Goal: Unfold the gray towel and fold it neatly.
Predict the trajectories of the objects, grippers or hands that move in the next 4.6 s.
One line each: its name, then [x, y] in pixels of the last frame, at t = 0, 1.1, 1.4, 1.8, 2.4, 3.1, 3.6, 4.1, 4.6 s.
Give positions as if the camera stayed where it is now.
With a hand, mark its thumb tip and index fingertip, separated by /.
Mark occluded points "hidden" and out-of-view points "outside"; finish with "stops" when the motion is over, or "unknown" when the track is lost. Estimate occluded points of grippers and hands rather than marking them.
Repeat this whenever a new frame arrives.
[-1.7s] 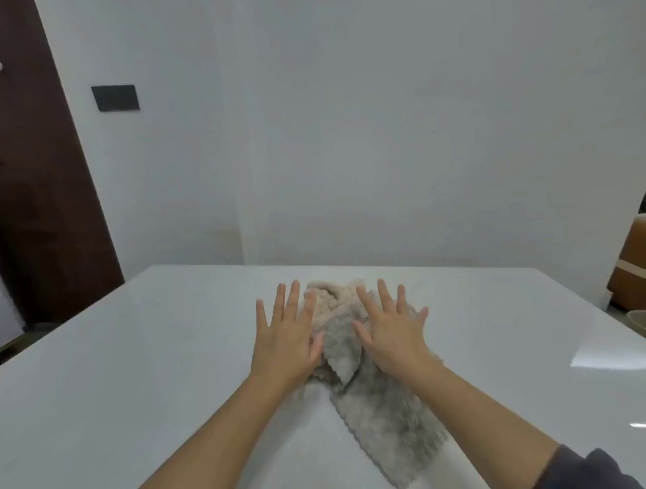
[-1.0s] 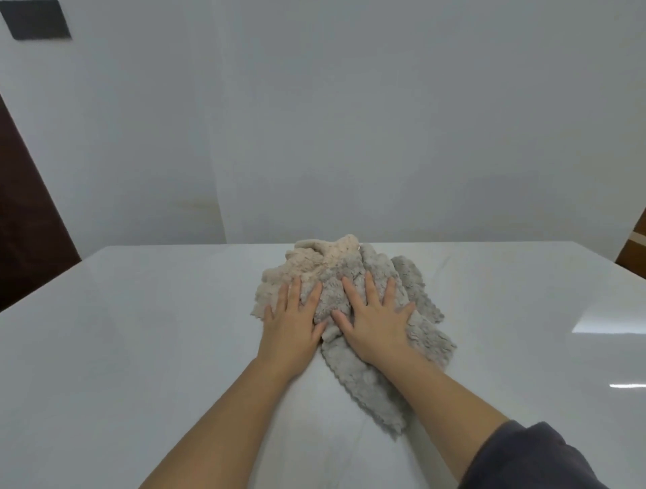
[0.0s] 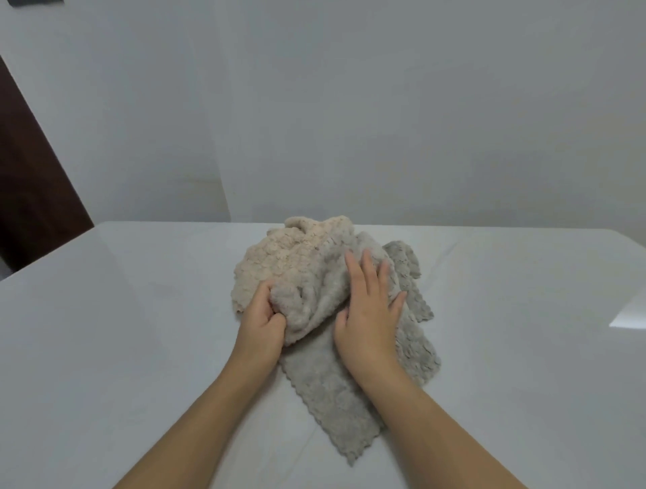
gray textured towel: [338, 338] [328, 362] [311, 350] [287, 340] outside stops
left hand: [288, 312]/[298, 294] [286, 317]/[291, 306] [232, 268]/[230, 267] [126, 255]/[118, 256] [177, 488]/outside [287, 408]/[276, 356] [306, 403]/[303, 353] [303, 390]/[299, 342] [244, 410]/[236, 360]
right hand: [351, 309]/[350, 247] [357, 299]/[362, 292] [400, 289]/[392, 287] [447, 274]/[443, 275] [382, 463]/outside [325, 397]/[335, 346] [323, 412]/[339, 359] [325, 414]/[348, 356] [326, 414]/[347, 358]

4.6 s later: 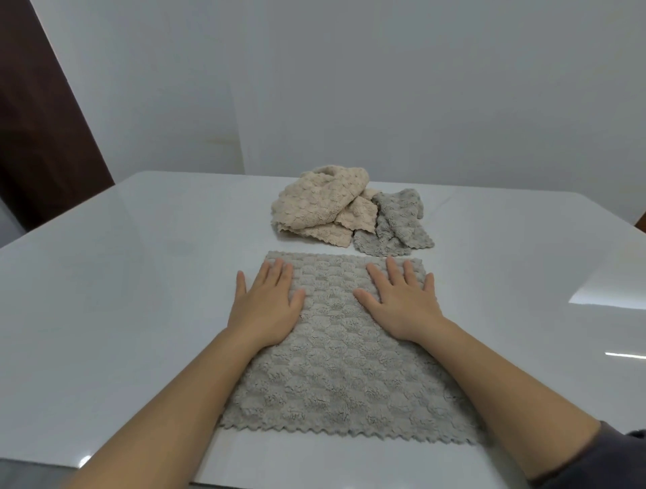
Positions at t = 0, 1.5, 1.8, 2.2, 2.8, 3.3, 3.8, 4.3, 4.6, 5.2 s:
gray textured towel: [343, 337] [343, 337] [343, 337] [343, 337] [343, 337] [343, 327] [342, 304] [344, 288] [345, 291] [344, 273]
left hand: [299, 285]/[287, 258] [345, 309]/[333, 273] [303, 320]/[291, 284] [292, 323]/[281, 288] [321, 427]/[318, 405] [254, 368]/[254, 374] [267, 282]/[266, 289] [283, 255]/[274, 263] [284, 255]/[283, 252] [272, 229]/[272, 234]
right hand: [356, 288]/[368, 261] [362, 303]/[379, 272] [359, 301]/[375, 268] [376, 341]/[384, 300] [370, 422]/[367, 383] [423, 376]/[410, 372] [419, 292]/[423, 292] [406, 263]/[408, 260] [403, 266]/[407, 259] [416, 242]/[422, 242]

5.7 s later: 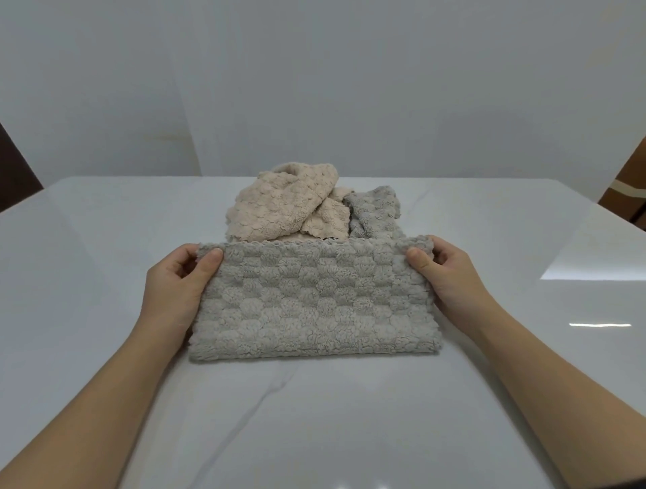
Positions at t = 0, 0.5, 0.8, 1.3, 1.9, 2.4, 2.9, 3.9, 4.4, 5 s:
gray textured towel: [317, 298] [320, 292] [329, 311] [318, 344] [312, 348] [312, 348] [312, 348] [312, 348] [308, 347] [302, 353]
left hand: [219, 248]/[223, 256] [208, 242]/[214, 257] [192, 247]/[197, 265] [209, 295]/[207, 306] [296, 323]/[285, 284] [260, 325]/[244, 288] [259, 320]/[240, 283] [228, 302]/[215, 313] [234, 314]/[220, 318] [254, 260]/[249, 272]
right hand: [406, 249]/[402, 254] [415, 237]/[416, 251] [431, 236]/[434, 251] [396, 281]/[411, 290] [331, 327]/[336, 287] [315, 317]/[322, 272] [358, 321]/[367, 284] [318, 323]/[325, 277] [303, 330]/[312, 287] [305, 288]/[306, 268]

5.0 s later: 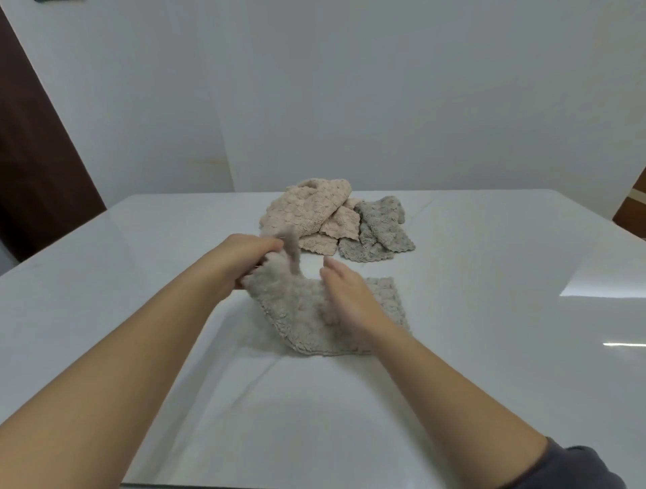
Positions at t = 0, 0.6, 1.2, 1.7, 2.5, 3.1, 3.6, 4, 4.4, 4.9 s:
gray textured towel: [318, 308] [362, 305] [357, 311] [360, 333] [358, 334] [358, 335] [359, 334] [360, 335] [347, 336] [329, 340]
left hand: [285, 245]/[281, 254] [345, 290]/[345, 264] [331, 271]/[330, 252] [320, 322]/[318, 306] [318, 324]/[305, 316] [320, 334]/[306, 330] [326, 328]/[309, 316] [326, 334]/[333, 293] [307, 325]/[294, 299] [288, 344]/[260, 288]
right hand: [321, 267]/[322, 255] [375, 283]/[365, 271] [379, 259]/[378, 239] [353, 290]/[351, 268] [349, 295]/[351, 274] [348, 295]/[351, 274] [349, 296]/[351, 275] [348, 296]/[350, 275] [337, 297]/[339, 277] [311, 300]/[306, 275]

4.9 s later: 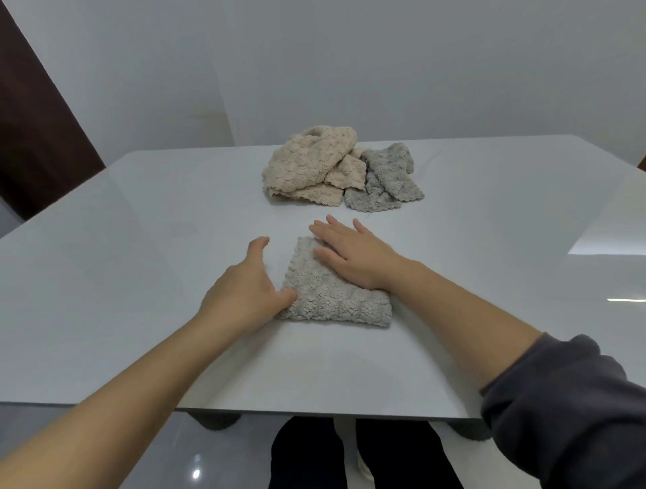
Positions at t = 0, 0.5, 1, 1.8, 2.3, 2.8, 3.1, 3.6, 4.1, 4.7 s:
gray textured towel: [336, 283] [346, 282] [346, 282] [346, 282] [346, 282] [346, 282] [346, 282] [346, 282] [326, 275] [327, 275]
left hand: [296, 289]/[265, 236] [338, 260]/[327, 230] [339, 262]/[329, 232] [341, 263]/[330, 232] [341, 262]/[331, 230] [337, 253]/[326, 221] [327, 263]/[321, 232] [331, 263]/[319, 232] [265, 256]/[255, 214] [317, 263]/[304, 229]
right hand: [317, 247]/[312, 223] [404, 241]/[400, 224] [356, 287]/[352, 239] [376, 308]/[364, 257] [384, 287]/[374, 238] [391, 244]/[383, 222] [347, 267]/[358, 237] [348, 267]/[360, 237] [377, 262]/[372, 236] [337, 260]/[331, 227]

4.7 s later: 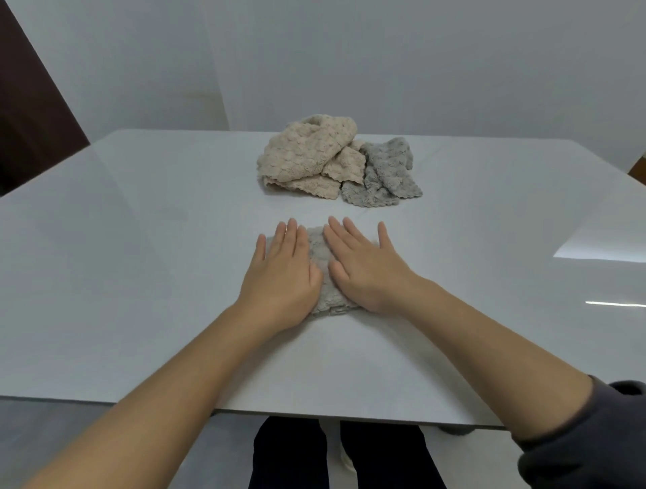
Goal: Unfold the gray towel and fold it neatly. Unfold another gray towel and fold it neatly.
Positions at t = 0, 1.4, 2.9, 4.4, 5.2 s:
gray textured towel: [321, 270] [297, 265] [244, 258] [83, 195] [64, 183]
left hand: [312, 258]/[299, 222] [248, 270]/[234, 222] [211, 225]/[205, 208] [59, 162]/[47, 157] [152, 176]/[141, 161]
right hand: [332, 256]/[328, 221] [320, 227]/[324, 213] [273, 214]/[276, 216] [171, 208]/[171, 191] [187, 202]/[189, 196]

